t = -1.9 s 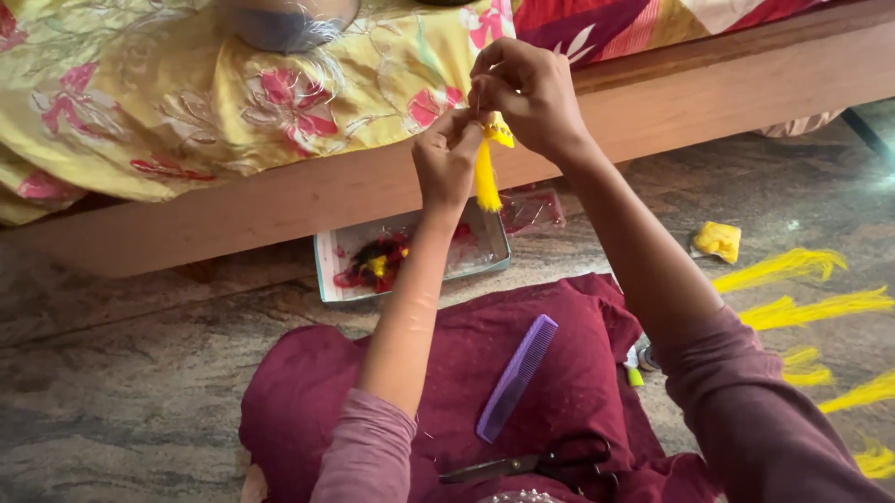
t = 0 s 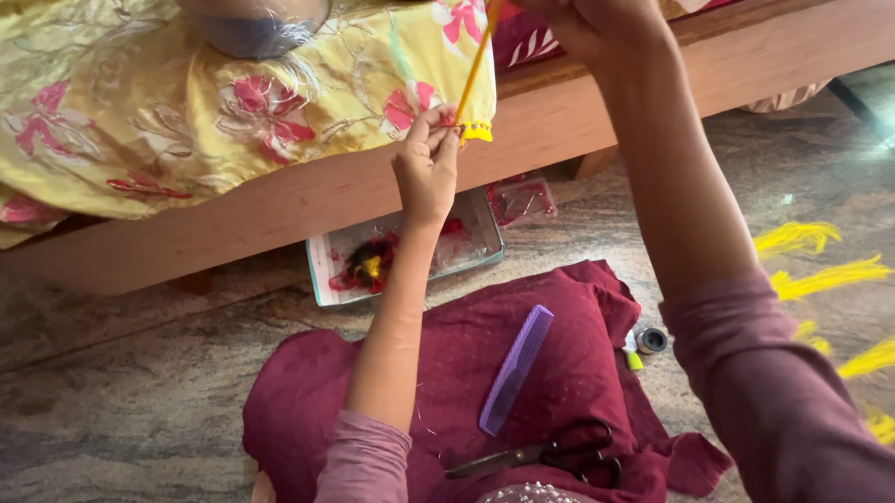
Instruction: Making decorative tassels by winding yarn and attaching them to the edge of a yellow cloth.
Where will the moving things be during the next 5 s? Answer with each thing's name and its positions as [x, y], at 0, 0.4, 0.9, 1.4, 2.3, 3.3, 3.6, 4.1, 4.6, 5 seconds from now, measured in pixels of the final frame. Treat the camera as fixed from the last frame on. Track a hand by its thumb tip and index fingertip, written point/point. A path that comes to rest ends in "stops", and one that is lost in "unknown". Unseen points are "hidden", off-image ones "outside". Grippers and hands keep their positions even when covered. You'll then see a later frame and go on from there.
yellow yarn tassel: [473, 73] [469, 169] [455, 150] [465, 155] [466, 174] [470, 164] [470, 169] [473, 178] [467, 181] [468, 162]
purple comb: [516, 369] [516, 369] [516, 369] [516, 369] [544, 280] [533, 177] [566, 179] [562, 244] [529, 378] [529, 378]
left hand: [455, 128]/[455, 106] [455, 130]/[442, 132] [446, 139]/[432, 141] [446, 124]/[456, 131] [460, 127]/[471, 130] [456, 128]/[466, 126] [466, 131]/[474, 131] [467, 132]/[480, 141] [468, 153]/[479, 152] [447, 143]/[444, 127]
right hand: outside/[539, 1] [484, 210]/[482, 215] [454, 129]/[441, 131] [460, 149]/[444, 154] [524, 284]/[507, 278] [544, 183]/[539, 159] [532, 152]/[514, 150] [545, 220]/[540, 222] [494, 173]/[482, 157] [467, 147]/[456, 154]

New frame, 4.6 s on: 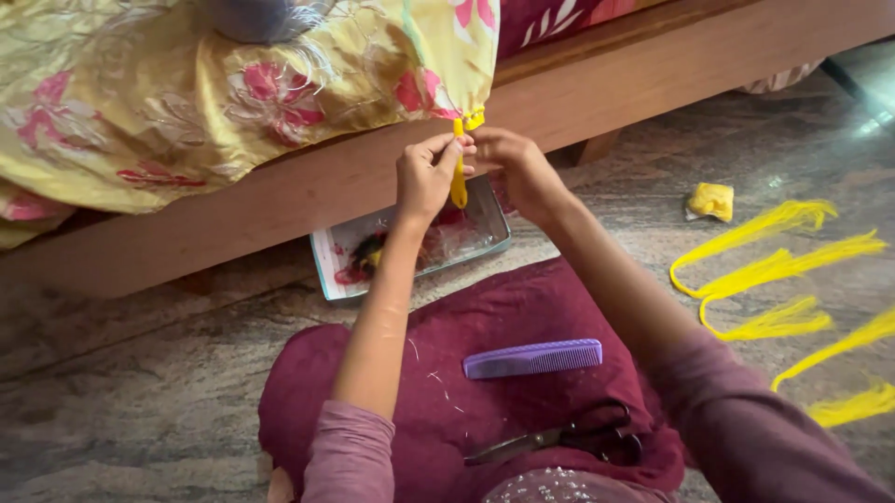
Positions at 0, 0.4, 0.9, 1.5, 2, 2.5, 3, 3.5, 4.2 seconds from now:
yellow yarn tassel: [459, 168] [458, 148] [479, 164] [480, 168] [463, 170] [453, 137] [459, 145] [464, 167] [459, 170]
purple comb: [533, 359] [533, 359] [533, 359] [533, 359] [533, 359] [533, 359] [533, 359] [533, 359] [516, 149]
left hand: [459, 138]/[470, 138] [437, 129]/[433, 113] [438, 110]/[461, 122] [458, 122]/[461, 116] [455, 125]/[462, 120] [448, 138]/[456, 132] [438, 129]/[441, 119] [450, 118]/[460, 121] [442, 120]/[456, 121]
right hand: [485, 158]/[473, 143] [457, 133]/[447, 140] [500, 164]/[476, 182] [497, 208]/[475, 216] [466, 220]/[453, 235] [462, 122]/[452, 124] [461, 131]/[451, 140] [474, 160]/[471, 148] [533, 144]/[519, 144]

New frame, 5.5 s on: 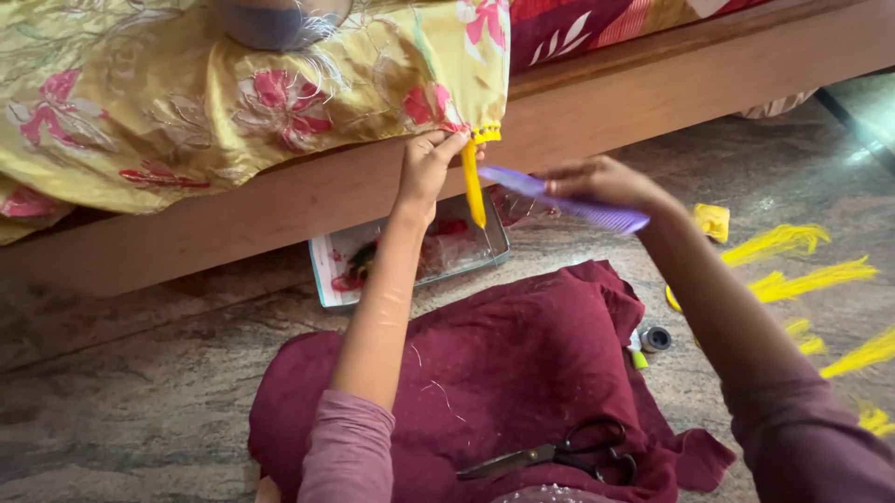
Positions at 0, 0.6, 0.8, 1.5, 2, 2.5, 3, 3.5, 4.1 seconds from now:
yellow yarn tassel: [473, 184] [467, 190] [467, 196] [465, 185] [452, 173] [457, 132] [457, 140] [446, 145] [462, 154]
purple comb: [565, 198] [544, 327] stops
thin white thread: [442, 391] [442, 391] [442, 391] [442, 391] [442, 391] [472, 338] hidden hidden [850, 434]
left hand: [463, 133]/[478, 141] [467, 154]/[478, 150] [468, 154]/[476, 152] [465, 140]/[475, 141] [451, 131]/[452, 138] [459, 105]/[452, 124] [461, 107]/[459, 114] [456, 103]/[457, 111] [467, 113]/[471, 120]
right hand: [544, 192]/[528, 180] [485, 150]/[470, 145] [469, 135]/[456, 142] [467, 153]/[453, 154] [471, 391]/[487, 380] [482, 341]/[480, 334] [549, 425]/[536, 412] outside [829, 363]/[791, 355]

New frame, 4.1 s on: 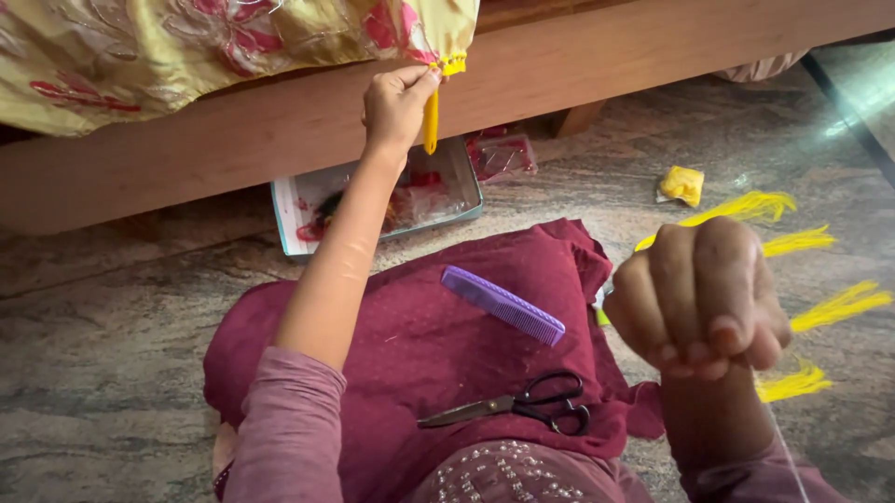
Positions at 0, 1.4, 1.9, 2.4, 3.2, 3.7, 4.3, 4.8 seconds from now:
yellow yarn tassel: [431, 117] [427, 121] [434, 116] [441, 119] [436, 130] [440, 140] [415, 106] [420, 106]
thin white thread: [780, 440] [702, 447] hidden hidden [436, 95] [437, 94] hidden hidden
left hand: [436, 71]/[441, 80] [430, 76]/[434, 78] [434, 83]/[434, 85] [434, 82]/[436, 79] [433, 98]/[443, 99] [438, 101]/[441, 101] [421, 107]/[421, 107] [424, 110]/[425, 112]
right hand: [775, 356]/[736, 346] [704, 386]/[682, 385] [887, 291]/[852, 288] unknown

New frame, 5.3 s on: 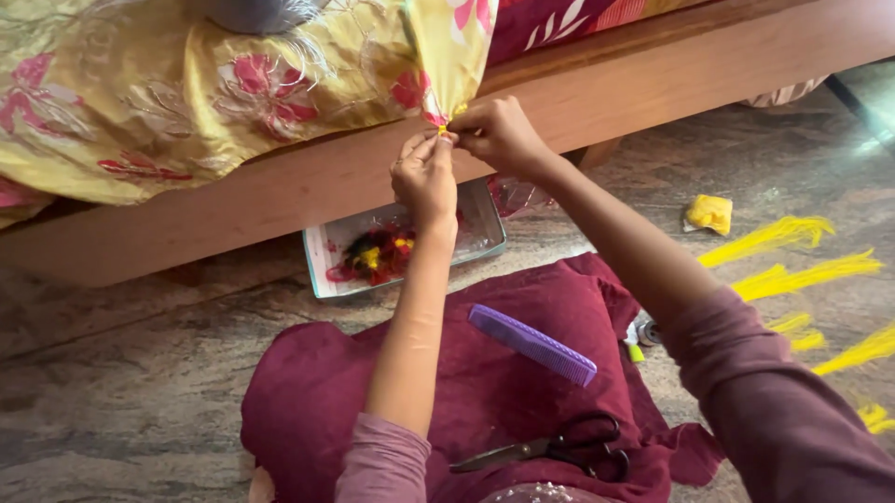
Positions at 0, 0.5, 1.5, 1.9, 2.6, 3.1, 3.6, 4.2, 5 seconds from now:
yellow yarn tassel: [443, 133] [437, 135] [450, 153] [455, 162] [440, 131] [441, 155] [436, 159] [436, 133] [452, 155]
thin white thread: hidden [427, 129] hidden hidden hidden hidden [439, 137] [448, 137] hidden
right hand: [451, 139]/[447, 130] [418, 114]/[427, 117] [455, 143]/[448, 129] [456, 139]/[451, 134] [392, 96]/[405, 92] [451, 136]/[441, 130] [445, 147]/[441, 128] [461, 143]/[459, 137] [462, 114]/[465, 115]

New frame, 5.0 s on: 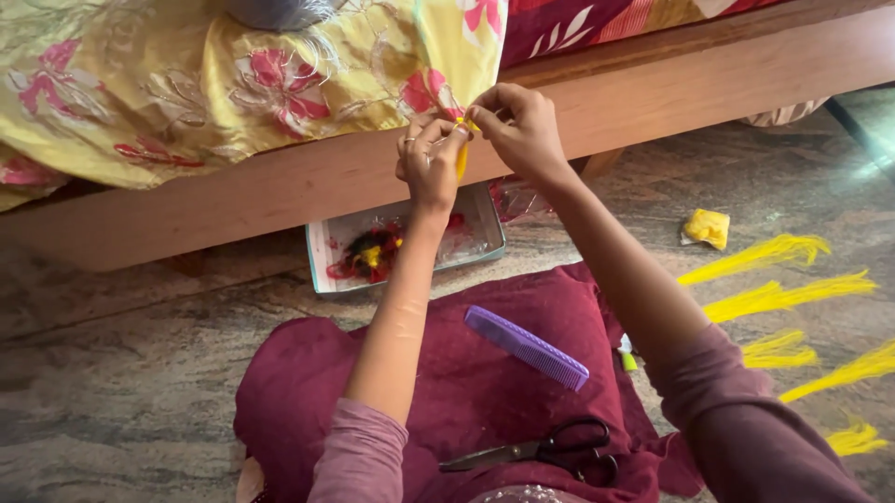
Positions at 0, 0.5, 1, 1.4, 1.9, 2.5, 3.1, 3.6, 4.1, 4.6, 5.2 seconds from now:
yellow yarn tassel: [461, 155] [472, 167] [479, 160] stops
left hand: [461, 130]/[462, 137] [472, 135]/[471, 134] [469, 123]/[468, 113] [463, 117]/[466, 119] [465, 118]/[468, 122] [463, 118]/[471, 119] [470, 122]/[476, 124] [471, 122]/[463, 121] [460, 123]/[465, 134] [452, 120]/[446, 123] [449, 120]/[444, 130]
right hand: [473, 114]/[476, 116] [482, 122]/[476, 126] [484, 118]/[479, 124] [480, 127]/[481, 124] [483, 124]/[487, 120] [476, 128]/[484, 119] [486, 122]/[487, 116] [480, 128]/[478, 120] [472, 133]/[478, 128] [490, 126]/[492, 123] [492, 129]/[491, 128]

